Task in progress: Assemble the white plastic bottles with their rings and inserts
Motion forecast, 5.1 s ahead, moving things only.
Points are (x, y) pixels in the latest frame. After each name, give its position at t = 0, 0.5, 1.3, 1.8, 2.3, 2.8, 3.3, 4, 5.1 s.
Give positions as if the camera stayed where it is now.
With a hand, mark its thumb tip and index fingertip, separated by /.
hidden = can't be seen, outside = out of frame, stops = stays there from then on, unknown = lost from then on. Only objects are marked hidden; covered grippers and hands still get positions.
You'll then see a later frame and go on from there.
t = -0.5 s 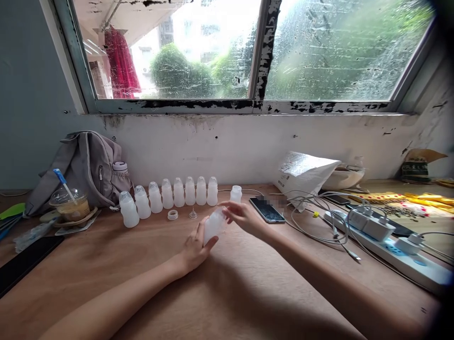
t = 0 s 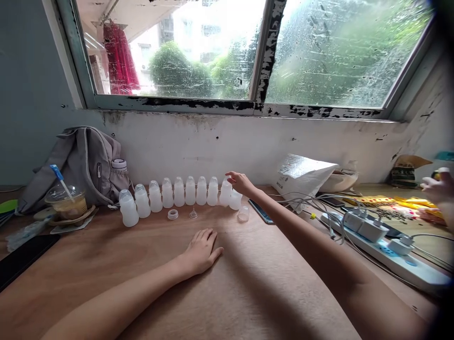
white plastic screw ring: (173, 214) (173, 214) (178, 211) (192, 220) (192, 224) (195, 225) (201, 222) (204, 220) (196, 219)
clear nipple insert: (194, 213) (194, 213) (193, 215) (200, 217) (199, 219) (198, 222) (202, 220) (205, 219) (195, 219)
left hand: (222, 249)/(218, 234) (208, 234)/(208, 223) (182, 213)/(180, 207) (196, 225)/(195, 214) (197, 230)/(195, 221) (196, 217)/(196, 220) (197, 224)/(201, 217) (197, 222)/(198, 214) (191, 212)/(190, 224)
right hand: (229, 179)/(225, 175) (228, 182)/(225, 178) (195, 217)/(195, 215) (203, 214)/(199, 217) (202, 216)/(199, 220) (201, 224)/(199, 220) (206, 218)/(207, 217) (204, 218)/(206, 215) (233, 198)/(240, 196)

